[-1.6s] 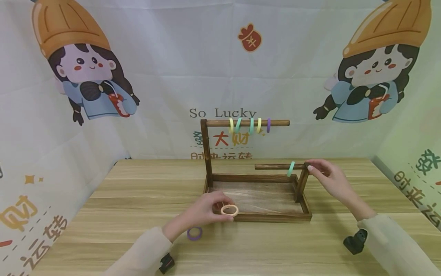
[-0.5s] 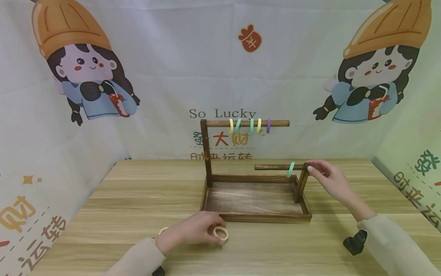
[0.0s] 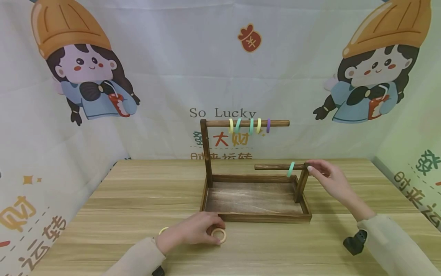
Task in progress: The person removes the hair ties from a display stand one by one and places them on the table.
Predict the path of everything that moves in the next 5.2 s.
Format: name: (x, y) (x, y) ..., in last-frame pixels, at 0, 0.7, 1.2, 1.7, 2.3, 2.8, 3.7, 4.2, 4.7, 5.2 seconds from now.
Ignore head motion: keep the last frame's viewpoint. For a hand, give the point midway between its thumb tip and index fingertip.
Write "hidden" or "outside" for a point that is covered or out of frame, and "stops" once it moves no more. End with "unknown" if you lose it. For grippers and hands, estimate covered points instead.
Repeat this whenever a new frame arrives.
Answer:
left hand: (218, 229) (228, 216) (233, 198) (233, 179) (240, 171) (252, 166) (275, 164) (279, 164) (283, 166) (283, 166)

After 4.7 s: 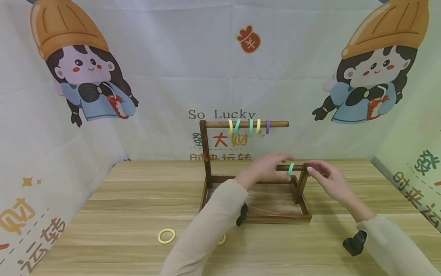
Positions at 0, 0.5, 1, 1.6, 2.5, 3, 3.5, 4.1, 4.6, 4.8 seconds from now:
mint green hair tie: (291, 169) (291, 169) (290, 169) (279, 168) (264, 165) (258, 167) (248, 167) (242, 183) (247, 201) (249, 208)
left hand: (282, 167) (283, 167) (281, 169) (272, 168) (258, 166) (252, 166) (245, 165) (240, 181) (245, 197) (247, 204)

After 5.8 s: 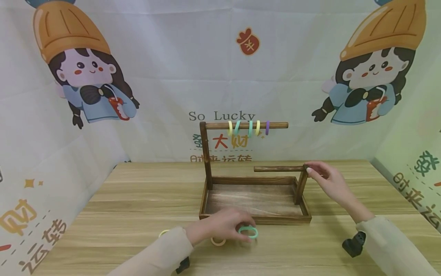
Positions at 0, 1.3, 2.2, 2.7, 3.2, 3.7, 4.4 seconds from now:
left hand: (246, 227) (243, 219) (210, 196) stops

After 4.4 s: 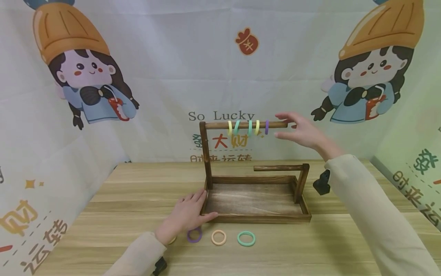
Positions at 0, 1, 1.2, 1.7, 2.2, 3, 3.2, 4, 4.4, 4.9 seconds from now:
purple hair tie: (267, 127) (266, 127) (267, 126) (275, 125) (282, 125) (299, 127) (301, 129) (308, 139) (308, 143) (307, 149)
right hand: (266, 126) (255, 128) (256, 128) (264, 127) (269, 126) (284, 128) (286, 129) (293, 138) (293, 142) (291, 148)

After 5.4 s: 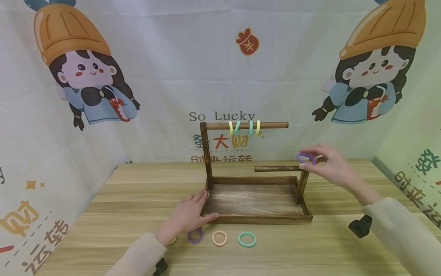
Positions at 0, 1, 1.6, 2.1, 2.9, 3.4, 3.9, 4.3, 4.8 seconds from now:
purple hair tie: (307, 159) (301, 183) (293, 203) (288, 216) (277, 232) (274, 236) stops
right hand: (290, 157) (284, 181) (278, 199) (273, 211) (264, 227) (261, 231) (260, 231) (263, 216) (267, 184)

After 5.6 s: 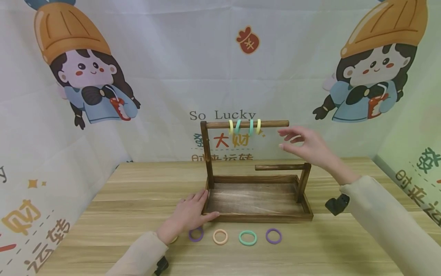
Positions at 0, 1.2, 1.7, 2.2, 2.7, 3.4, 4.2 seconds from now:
yellow hair tie: (258, 126) (258, 126) (258, 126) (260, 126) (271, 124) (280, 123) (292, 125)
right hand: (270, 139) (252, 123) (250, 126) (250, 127) (259, 127) (267, 125) (278, 125)

